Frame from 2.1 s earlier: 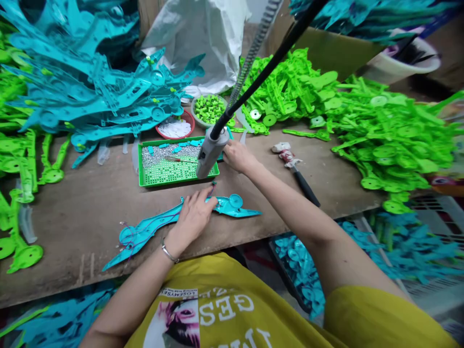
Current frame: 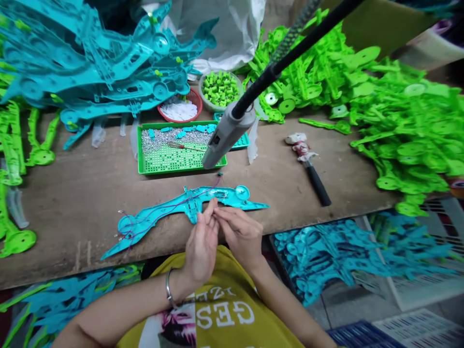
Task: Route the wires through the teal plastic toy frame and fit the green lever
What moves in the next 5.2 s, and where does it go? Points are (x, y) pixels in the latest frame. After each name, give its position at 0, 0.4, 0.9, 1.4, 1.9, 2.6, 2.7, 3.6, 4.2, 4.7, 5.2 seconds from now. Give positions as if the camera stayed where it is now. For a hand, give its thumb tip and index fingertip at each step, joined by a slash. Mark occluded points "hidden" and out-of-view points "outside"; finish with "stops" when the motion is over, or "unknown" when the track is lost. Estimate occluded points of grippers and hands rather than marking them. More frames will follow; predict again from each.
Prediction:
teal plastic toy frame: (191, 203) (191, 203) (191, 203) (191, 203) (191, 203) (193, 203) (192, 204) (189, 219) (187, 216) (184, 200) (185, 200)
small silver button batteries: (215, 215) (214, 213) (214, 211) (214, 212) (218, 209) (226, 196) (229, 195) (228, 194) (225, 195) (214, 193) (214, 193)
left hand: (200, 210)/(217, 198) (201, 219)/(212, 198) (198, 209)/(215, 195) (196, 210)/(214, 197) (208, 220)/(214, 201) (203, 218)/(196, 184) (203, 219)/(195, 186) (206, 219)/(202, 187) (205, 218)/(197, 188) (193, 212)/(184, 183) (200, 216)/(186, 185)
right hand: (221, 215)/(211, 212) (219, 213)/(212, 210) (219, 211)/(212, 204) (217, 215)/(212, 211) (223, 213)/(216, 211) (228, 197)/(226, 195) (231, 197)/(229, 195) (232, 195)/(229, 194) (228, 207)/(229, 189) (241, 144)/(233, 142) unknown

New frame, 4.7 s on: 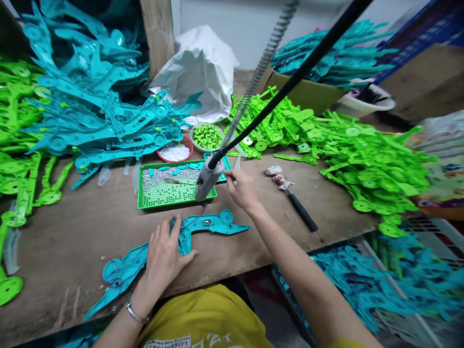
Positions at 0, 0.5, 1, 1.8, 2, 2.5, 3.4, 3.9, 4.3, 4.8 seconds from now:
thin red and blue LED wires: (134, 263) (134, 263) (134, 263) (134, 263) (134, 263) (134, 263) (160, 246) (142, 254) (148, 253) (158, 244)
left hand: (189, 246)/(180, 216) (196, 250)/(182, 217) (199, 250)/(185, 220) (198, 249)/(185, 220) (197, 250)/(184, 220) (204, 236)/(194, 216) (217, 250)/(220, 251) (212, 256)/(214, 255) (113, 275)/(118, 264) (103, 278)/(102, 277)

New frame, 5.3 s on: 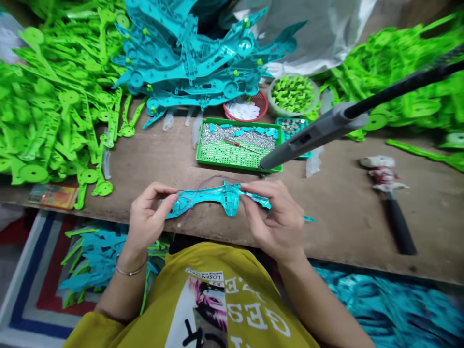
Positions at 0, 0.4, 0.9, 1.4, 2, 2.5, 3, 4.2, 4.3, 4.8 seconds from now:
teal plastic toy frame: (230, 197) (230, 197) (230, 197) (230, 197) (230, 197) (230, 197) (230, 197) (230, 197) (230, 197) (209, 192)
thin red and blue LED wires: (214, 182) (182, 189) (191, 194) (234, 181) (246, 179) (273, 195) (286, 230) (226, 207) (225, 207) (226, 195)
left hand: (174, 196)/(174, 193) (163, 192)/(163, 189) (162, 183)/(161, 181) (168, 182)/(168, 177) (155, 175)/(147, 171) (141, 176)/(127, 169) (215, 243)/(225, 230) (210, 211)/(217, 209) (210, 210)/(214, 210) (202, 204)/(204, 196)
right hand: (245, 196)/(240, 188) (204, 191)/(191, 186) (235, 183)/(232, 183) (287, 173)/(289, 172) (369, 190)/(389, 188) (406, 229)/(419, 229) (382, 246)/(383, 241) (234, 216)/(224, 207) (235, 216)/(225, 207) (240, 197)/(242, 205)

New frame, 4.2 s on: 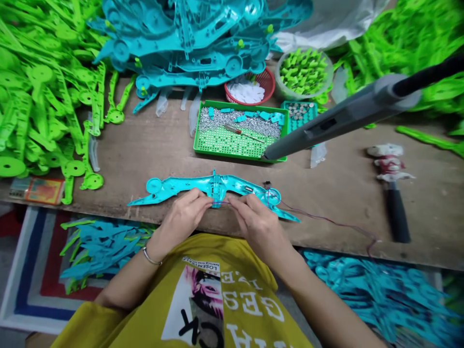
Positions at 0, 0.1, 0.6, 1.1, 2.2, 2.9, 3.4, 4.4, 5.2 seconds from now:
teal plastic toy frame: (216, 189) (216, 189) (214, 188) (216, 187) (226, 193) stops
thin red and blue LED wires: (228, 202) (227, 202) (231, 190) (227, 189) (239, 195) (235, 195) (234, 194) (227, 194) (226, 196)
left hand: (210, 205)/(217, 203) (210, 204)/(214, 204) (201, 198)/(203, 189) (205, 199)/(198, 191) (226, 192)/(224, 195) (221, 200)/(214, 193) (223, 204)/(222, 199) (214, 193)/(214, 195) (214, 201)/(217, 200)
right hand: (236, 210)/(224, 200) (236, 210)/(225, 200) (243, 190)/(244, 198) (234, 187)/(232, 192) (250, 193)/(246, 198) (238, 193)/(235, 196) (239, 194)/(232, 194) (237, 190)/(233, 181) (237, 193)/(233, 184)

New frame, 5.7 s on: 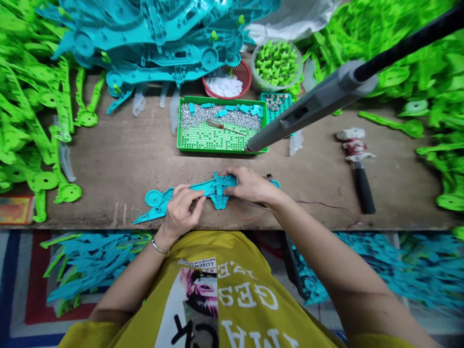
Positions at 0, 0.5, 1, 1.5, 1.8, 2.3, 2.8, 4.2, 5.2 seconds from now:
teal plastic toy frame: (218, 189) (218, 189) (215, 189) (214, 189) (219, 188) (218, 187) (241, 187) (225, 185) (238, 188)
thin red and blue LED wires: (215, 191) (211, 187) (215, 184) (218, 185) (221, 184) (215, 183) (159, 188) (259, 180) (188, 182)
green plastic lever: hidden hidden hidden hidden hidden hidden hidden (125, 172) (157, 179)
left hand: (203, 198)/(205, 197) (190, 194)/(189, 188) (153, 189)/(149, 185) (157, 186)/(153, 183) (153, 185)/(148, 182) (113, 188)/(107, 187) (143, 187)/(141, 186) (138, 170)/(125, 176) (163, 169)/(141, 155)
right hand: (226, 191)/(221, 179) (232, 183)/(220, 176) (239, 173)/(233, 175) (269, 194)/(266, 195) (256, 188)/(256, 189) (244, 186)/(242, 180) (274, 184)/(276, 171) (207, 187)/(196, 180) (193, 184)/(188, 177)

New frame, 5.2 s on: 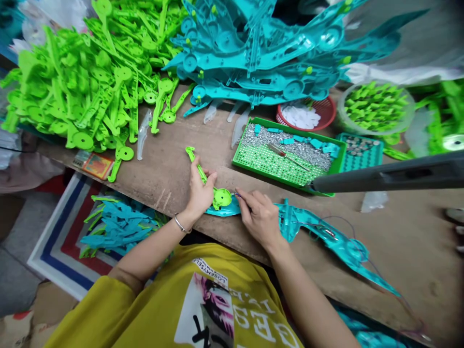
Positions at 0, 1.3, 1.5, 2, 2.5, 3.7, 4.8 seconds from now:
teal plastic toy frame: (288, 220) (285, 221) (295, 229) stops
thin red and blue LED wires: (236, 194) (233, 197) (241, 201) (225, 195) (222, 192) (239, 191) (241, 196)
left hand: (214, 173)/(200, 155) (222, 213)/(226, 189) (229, 234)/(229, 188) (219, 193)/(219, 199) (212, 186)/(215, 195) (224, 195)/(226, 195) (231, 199)/(234, 192)
right hand: (239, 197)/(235, 189) (239, 199)/(235, 192) (245, 204)/(241, 197) (228, 206)/(226, 183) (230, 196)/(226, 185) (245, 206)/(251, 188) (248, 201)/(245, 191)

